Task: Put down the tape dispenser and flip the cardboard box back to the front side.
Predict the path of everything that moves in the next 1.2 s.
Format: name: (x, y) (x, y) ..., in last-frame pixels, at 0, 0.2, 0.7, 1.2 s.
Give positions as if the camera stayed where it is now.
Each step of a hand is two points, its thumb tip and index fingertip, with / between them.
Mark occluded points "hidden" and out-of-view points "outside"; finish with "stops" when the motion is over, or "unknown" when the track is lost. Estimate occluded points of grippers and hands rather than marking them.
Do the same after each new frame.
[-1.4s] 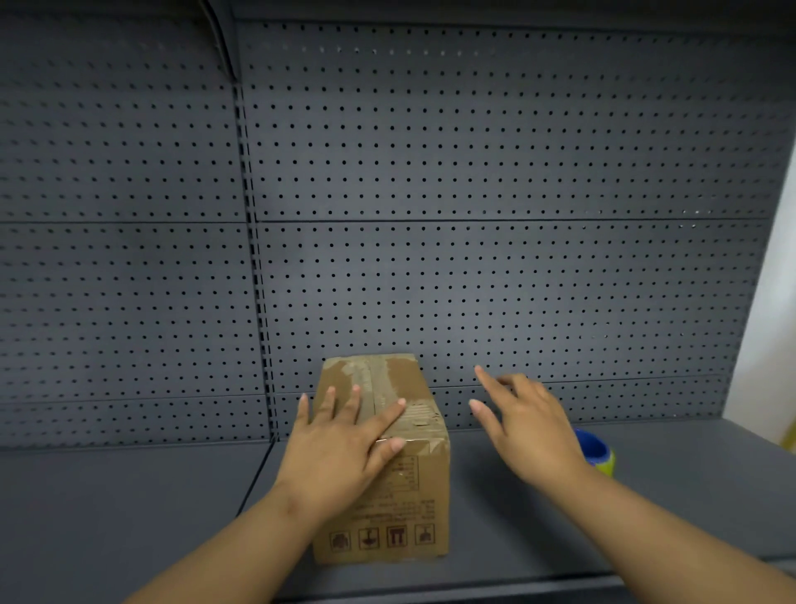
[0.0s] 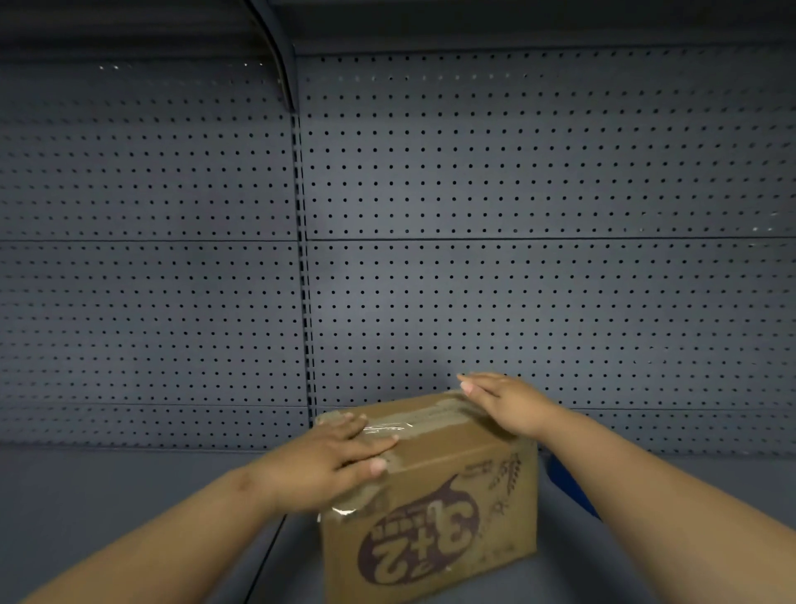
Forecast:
brown cardboard box: (429, 496) (423, 489) (425, 474) (425, 474)
left hand: (385, 467)/(402, 429) (362, 448)/(384, 414) (373, 431)/(381, 405) (361, 418)/(366, 388)
right hand: (460, 384)/(455, 373) (462, 395)/(458, 393) (474, 413)/(474, 395) (475, 411)/(476, 389)

